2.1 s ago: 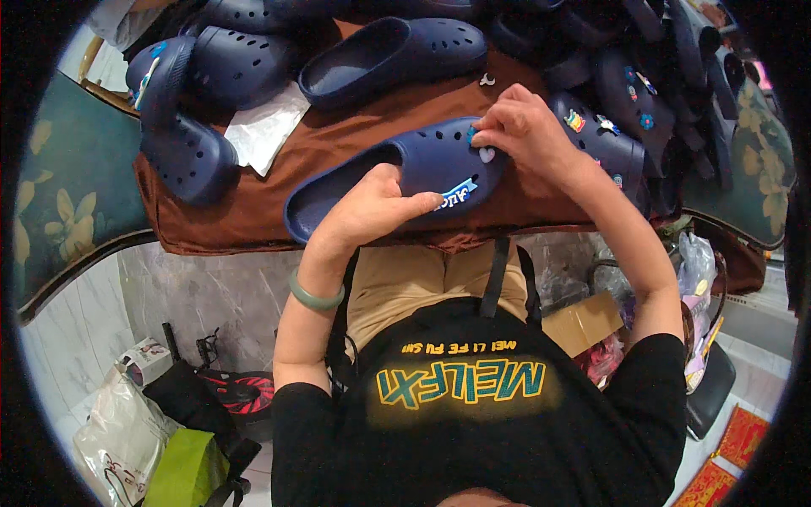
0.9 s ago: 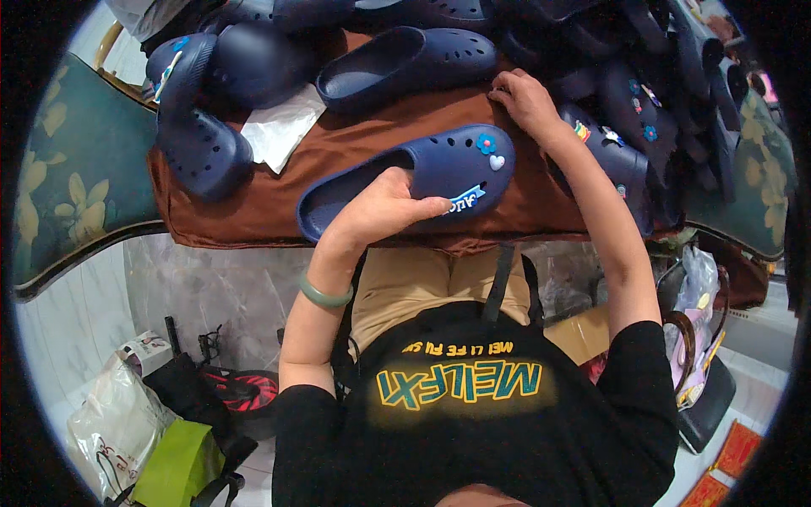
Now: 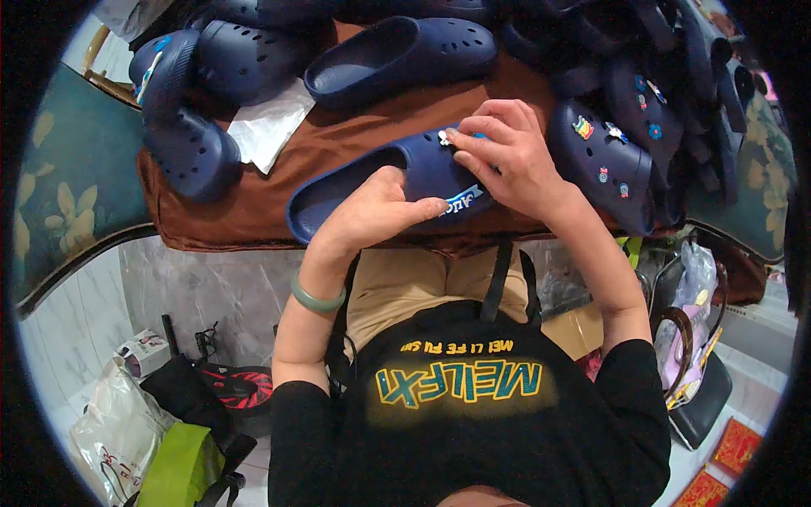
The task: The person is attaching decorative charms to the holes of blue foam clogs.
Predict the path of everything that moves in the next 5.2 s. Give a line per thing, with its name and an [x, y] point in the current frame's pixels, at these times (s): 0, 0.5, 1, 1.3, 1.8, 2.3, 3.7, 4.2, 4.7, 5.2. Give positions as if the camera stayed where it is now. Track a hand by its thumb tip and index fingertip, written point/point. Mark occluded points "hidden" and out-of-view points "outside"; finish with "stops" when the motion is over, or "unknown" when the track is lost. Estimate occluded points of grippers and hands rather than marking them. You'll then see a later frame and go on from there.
navy clog with flower, heart and text charms: [399, 186] [404, 186] [404, 180] [406, 175] [510, 144] [726, 223] [729, 139] [734, 147] stops
blue flower charm: hidden hidden hidden [474, 138] [541, 72] [767, 191] hidden hidden hidden hidden
small white and pink charm: [445, 137] [440, 143] [444, 135] [438, 139] [526, 112] [745, 203] hidden hidden hidden hidden
plain navy clog: [400, 57] [400, 57] [400, 57] [400, 57] [400, 57] [400, 57] [414, 57] [412, 156] [421, 162] [421, 177]
left hand: [444, 210]/[444, 182] [440, 214]/[438, 185] [443, 202]/[441, 167] [432, 201]/[434, 167] [517, 197]/[509, 152] [578, 318]/[592, 296] [427, 60]/[404, 52] [460, 178]/[417, 186] [461, 193]/[427, 186] [457, 220]/[431, 218]
right hand: [461, 157]/[460, 140] [458, 158]/[455, 151] [470, 141]/[455, 125] [519, 195]/[515, 184] [492, 290]/[531, 230] [683, 262]/[700, 254] [737, 173]/[745, 185] [610, 190]/[619, 171] [471, 201]/[491, 154] [478, 244]/[485, 214]

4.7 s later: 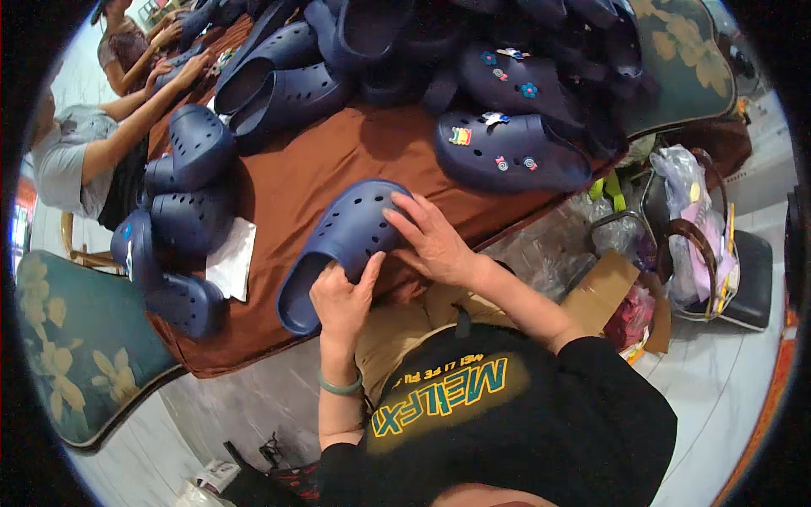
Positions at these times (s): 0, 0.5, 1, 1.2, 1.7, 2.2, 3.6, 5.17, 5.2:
plain navy clog: [345, 247] [350, 259] [351, 250] [339, 258] [311, 221] [298, 195] [229, 55] [211, 72] [211, 72]
navy clog with cartoon charms: [174, 78] [174, 78] [174, 78] [174, 78] [174, 78] [174, 78] [174, 78] [347, 241] [347, 245]
left hand: [380, 258]/[355, 264] [392, 279]/[371, 286] [383, 273]/[363, 270] [384, 277]/[362, 283] [354, 221]/[332, 234] [316, 191]/[303, 203] [228, 40]/[212, 32] [303, 256]/[303, 223] [304, 261]/[300, 230]
right hand: [401, 255]/[387, 215] [429, 284]/[417, 260] [506, 136]/[504, 121] [496, 135]/[495, 127] [477, 193]/[468, 181] [466, 221]/[462, 211] [454, 236]/[447, 219] [451, 213]/[450, 196] [447, 214]/[447, 193]

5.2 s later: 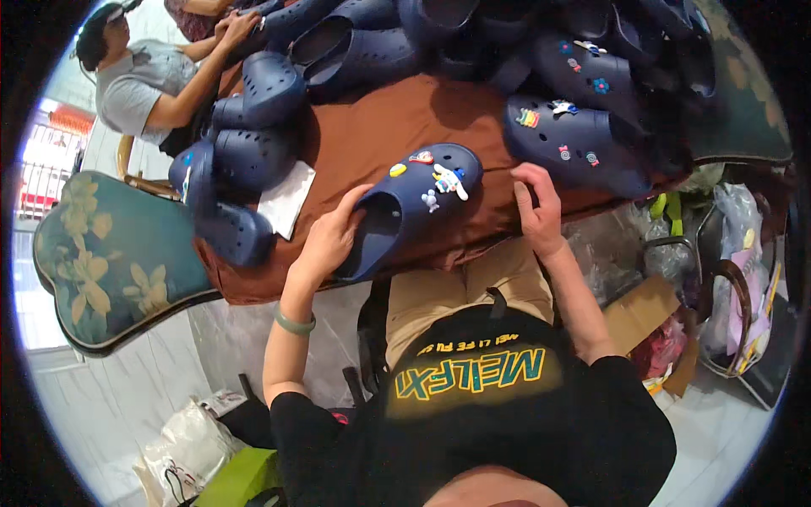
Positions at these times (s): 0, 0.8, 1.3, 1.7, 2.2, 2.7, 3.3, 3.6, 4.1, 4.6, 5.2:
navy clog with cartoon charms: [408, 205] [415, 199] [415, 196] [417, 200] [418, 199] [405, 214] [409, 190] [409, 184] [408, 183] [406, 189] [381, 204]
white long-eared cartoon charm: [449, 181] [438, 191] [457, 124] [456, 127] [454, 132] stops
round yellow charm: [398, 169] [396, 169] [396, 170] [397, 172] [400, 166] [423, 149] [449, 131] [481, 175] hidden hidden [478, 166]
left hand: [362, 209]/[364, 180] [403, 189]/[413, 174] [405, 194]/[417, 176] [405, 199]/[413, 174] [404, 204]/[405, 185] [399, 198]/[398, 186] [385, 166]/[393, 173] [383, 161]/[388, 178] [393, 171]/[396, 189] [389, 176]/[394, 182] [344, 204]/[352, 203]
right hand: [508, 193]/[512, 173] [449, 192]/[441, 175] [457, 125]/[458, 117] [428, 168]/[418, 149] [409, 141]/[417, 142] [385, 172]/[390, 172] [460, 108]/[442, 131] [492, 150]/[481, 165] [410, 206]/[413, 174] [417, 205]/[424, 198] [455, 163]/[458, 158]

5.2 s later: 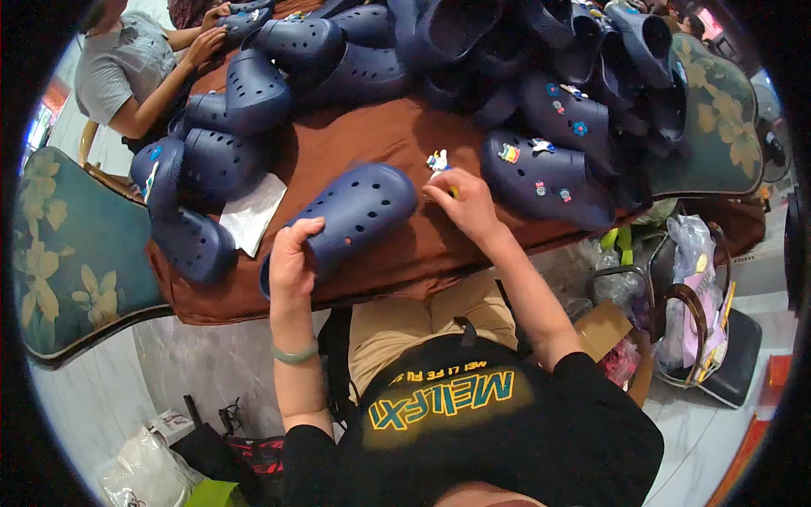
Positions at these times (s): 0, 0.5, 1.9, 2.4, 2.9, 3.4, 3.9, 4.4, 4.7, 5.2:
navy clog with cartoon charms: [342, 224] [360, 243] [356, 239] [363, 246] [363, 246] [364, 251] [363, 246] [355, 245] [351, 248] [348, 252]
white long-eared cartoon charm: [438, 162] [431, 161] [407, 206] [420, 223] [419, 225] [418, 236] [419, 230] [408, 227] hidden hidden
red and white baseball charm: hidden [407, 153] [407, 153] [407, 153] [407, 153] [407, 153] [407, 153] [405, 148] [357, 225] [353, 242]
round yellow charm: [454, 191] [390, 162] stops
left hand: [316, 220]/[324, 220] [346, 230]/[358, 227] [365, 228]/[370, 243] [371, 262]/[380, 235] [367, 251]/[381, 224] [381, 277]/[397, 225] [380, 265]/[396, 233] [377, 262]/[391, 226] [374, 265]/[385, 236] [378, 273]/[384, 234]
right hand: [430, 187]/[432, 182] [442, 166]/[434, 151] [433, 215]/[427, 206] [422, 228]/[413, 194] [417, 227]/[408, 189] [418, 234]/[406, 194] [429, 164]/[428, 158] [411, 158]/[415, 146] [378, 219]/[369, 213] [387, 253]/[364, 240]

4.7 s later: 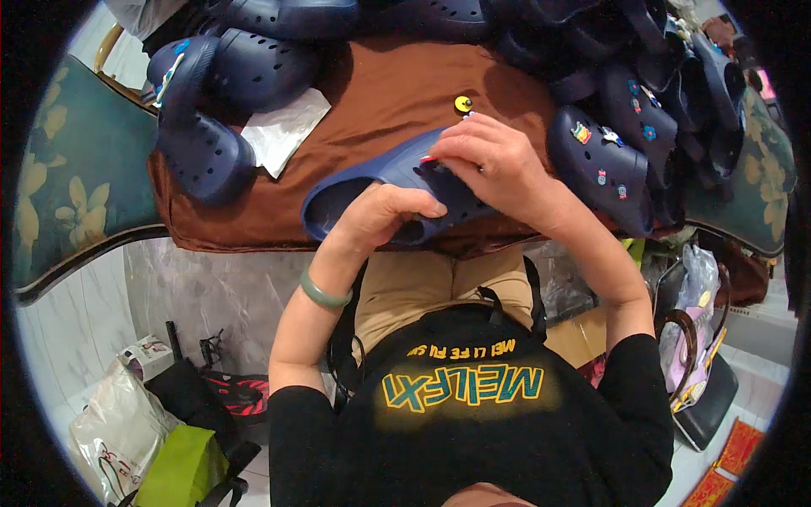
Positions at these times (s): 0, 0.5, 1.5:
navy clog with cartoon charms: [405, 185] [402, 188] [423, 195]
red and white baseball charm: [428, 160] [419, 177] [433, 202]
left hand: [432, 209]/[446, 180] [434, 220]/[448, 178] [439, 249]/[460, 183]
right hand: [448, 159]/[441, 150] [449, 199]/[427, 179] [462, 108]/[461, 94]

